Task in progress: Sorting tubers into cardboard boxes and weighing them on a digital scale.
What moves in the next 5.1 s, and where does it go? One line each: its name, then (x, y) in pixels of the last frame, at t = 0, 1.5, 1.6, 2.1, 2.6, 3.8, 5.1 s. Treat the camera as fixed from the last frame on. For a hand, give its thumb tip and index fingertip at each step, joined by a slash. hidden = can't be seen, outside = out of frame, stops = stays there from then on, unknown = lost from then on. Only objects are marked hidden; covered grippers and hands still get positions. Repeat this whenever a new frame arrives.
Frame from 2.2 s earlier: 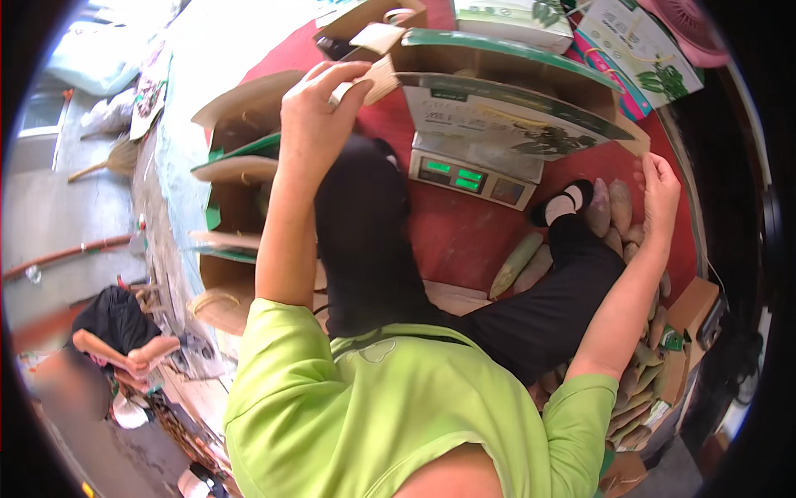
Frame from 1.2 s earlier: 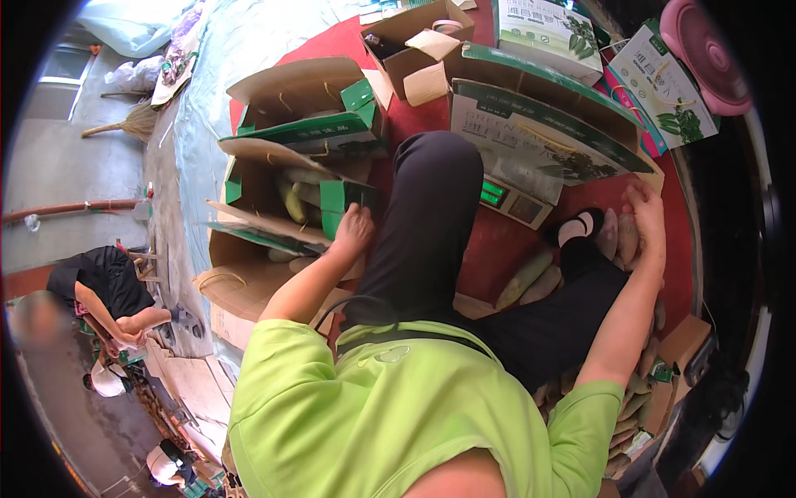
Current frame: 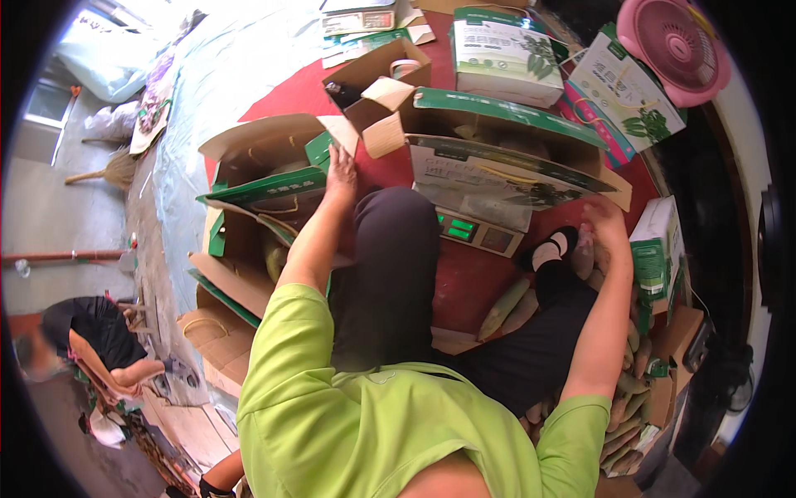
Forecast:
green and white cardboard gift box: (512, 156) (506, 164) (503, 153) (506, 159) (506, 170) (101, 290) (231, 341)
left hand: (352, 174)/(350, 158) (462, 163)/(469, 156) (461, 166)/(468, 164) (467, 173)/(468, 171) (451, 179)/(453, 178) unknown
right hand: (586, 206)/(585, 201) (621, 175)/(643, 156) (607, 165)/(626, 136) (583, 151)/(580, 138) (599, 146)/(606, 146) (42, 175)/(63, 154) (358, 172)/(354, 172)

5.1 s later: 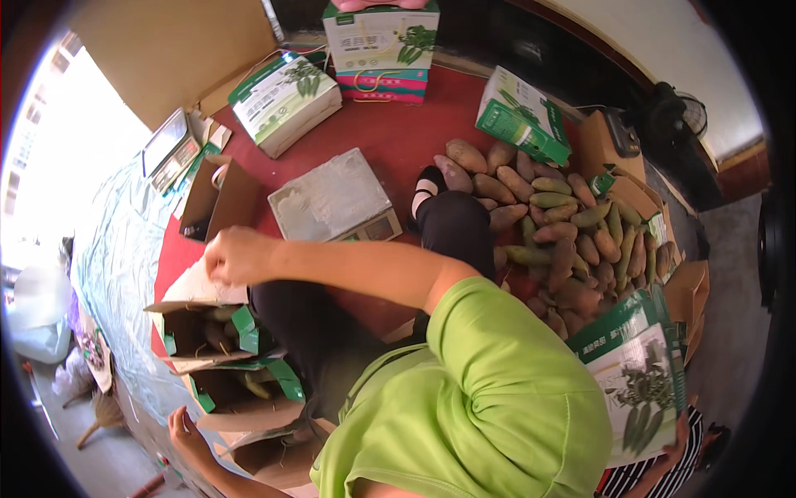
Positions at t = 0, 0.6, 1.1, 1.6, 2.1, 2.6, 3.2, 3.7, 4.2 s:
green and white cardboard gift box: (522, 116) (522, 116) (522, 116) (515, 108) (491, 84) (372, 75) (299, 176) (324, 166) (320, 172)
left hand: (184, 415)/(183, 411) (292, 187)/(300, 178) (310, 205)/(314, 200) (333, 203)/(334, 198) (325, 189)/(326, 185) (271, 168)/(267, 154) (265, 203)/(257, 182) (281, 198)/(274, 193) (276, 198)/(272, 188)
right hand: (218, 277)/(218, 279) (454, 160)/(452, 163) (517, 164)/(530, 164) (529, 142)/(525, 146) (517, 86)/(517, 87) (429, 69)/(430, 56) (388, 151)/(386, 141) (405, 150)/(404, 148) (466, 190)/(464, 184)

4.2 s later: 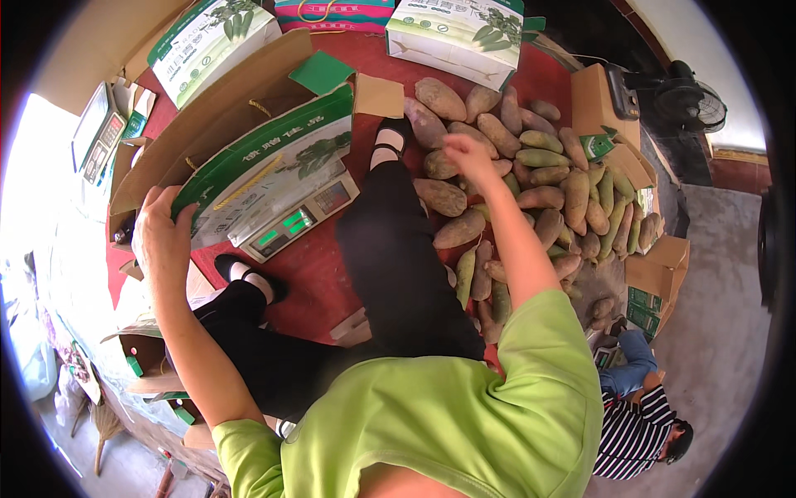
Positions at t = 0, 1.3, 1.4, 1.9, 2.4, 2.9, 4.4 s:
green and white cardboard gift box: (243, 156) (247, 140) (246, 139) (247, 134) (258, 136) (260, 136) (249, 130)
green and white cardboard gift box: (455, 35) (465, 15) (463, 15) (473, 10) (479, 18) (487, 17) (485, 35)
left hand: (189, 205)/(182, 192) (185, 210)/(179, 196) (185, 210)/(180, 197) (186, 210)/(180, 200) (183, 213)/(176, 204) (181, 213)/(174, 201) (188, 213)/(181, 208)
right hand: (448, 149)/(445, 140) (505, 87)/(528, 83) (507, 81)/(533, 80) (476, 83)/(495, 77) (492, 82)/(510, 80) (481, 73)/(501, 80) (487, 95)/(494, 108)

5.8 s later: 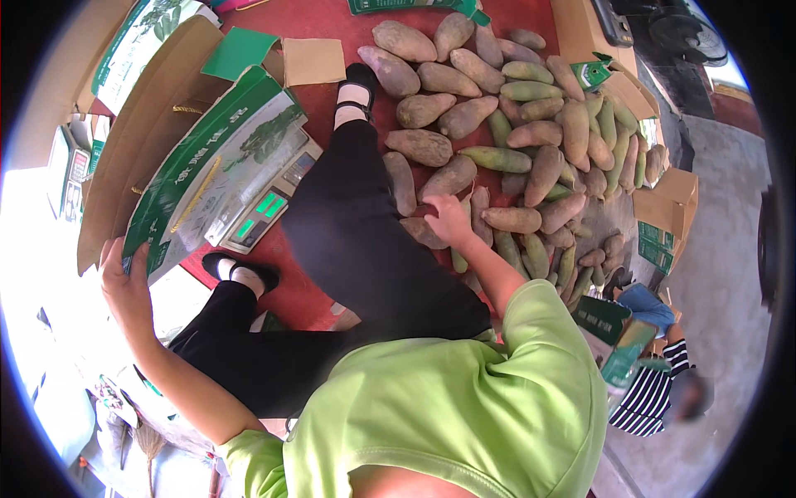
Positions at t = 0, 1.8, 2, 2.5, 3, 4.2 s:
green and white cardboard gift box: (199, 149) (179, 175) (182, 172) (186, 182) (180, 182) (185, 150)
long green tuber: hidden (437, 145) (469, 60) (228, 22) (199, 35) hidden
right hand: (430, 216)/(428, 199) (424, 160)/(430, 136) (491, 68)/(512, 44) (187, 35)/outside unknown

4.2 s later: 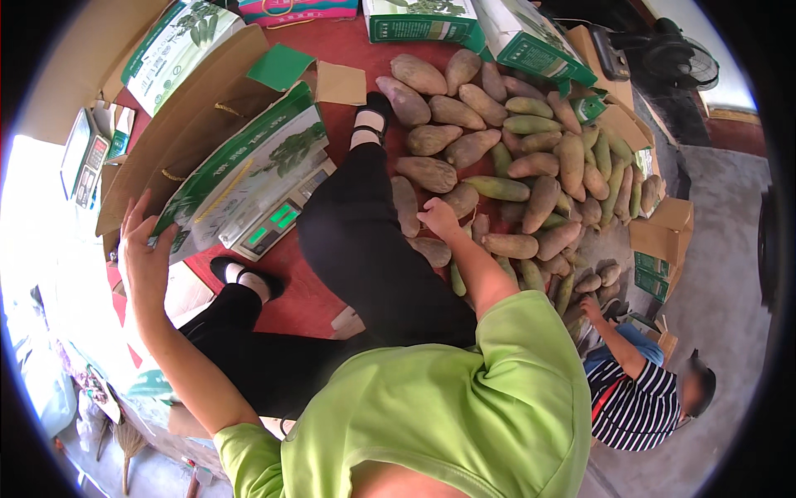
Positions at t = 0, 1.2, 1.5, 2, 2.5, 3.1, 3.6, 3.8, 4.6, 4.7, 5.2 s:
green and white cardboard gift box: (218, 147) (208, 159) (205, 169) (206, 176) (218, 167) (216, 167) (214, 170) (213, 168) (207, 163) stops
brown tuber: (405, 205) (444, 87) (287, 39) (220, 167) (220, 167) (220, 167) (220, 167) (220, 167) (220, 167) (220, 167) hidden
small green tuber: (458, 276) (458, 276) (458, 276) (458, 276) (458, 276) (458, 276) (454, 248) (453, 240) (140, 53) (152, 118) (248, 145)
left hand: (169, 229)/(164, 228) (184, 231)/(187, 217) (185, 228)/(189, 214) (181, 230)/(186, 212) stops
right hand: (419, 215)/(426, 206) (431, 116)/(450, 79) (295, 80)/(271, 11) (177, 153)/(154, 132) (430, 125)/(429, 115) (470, 224)/(473, 217) (472, 211)/(470, 214) (484, 195)/(486, 206) unknown

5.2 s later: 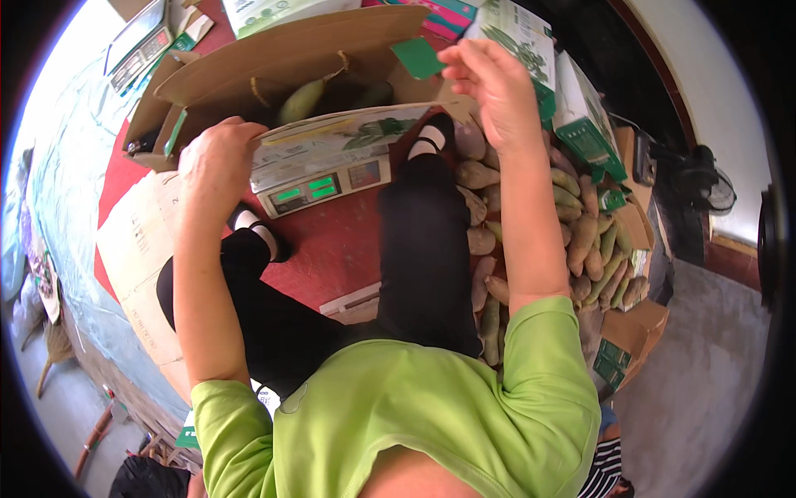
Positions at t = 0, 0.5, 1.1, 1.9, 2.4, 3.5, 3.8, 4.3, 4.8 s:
green and white cardboard gift box: (311, 102) (327, 108) (327, 102) (329, 103) (318, 101) (321, 99) (331, 99) (322, 100) (324, 95)
tan tuber: (508, 293) (508, 293) (493, 272) (496, 269) (531, 160) (303, 104) stops
right hand: (467, 45)/(454, 51) (449, 246)/(450, 247) (463, 271)/(466, 257) (489, 272)/(509, 259) (554, 176)/(568, 160) (519, 110)/(517, 100) (489, 228)/(489, 225) (451, 294)/(456, 291) (450, 288)/(466, 290)

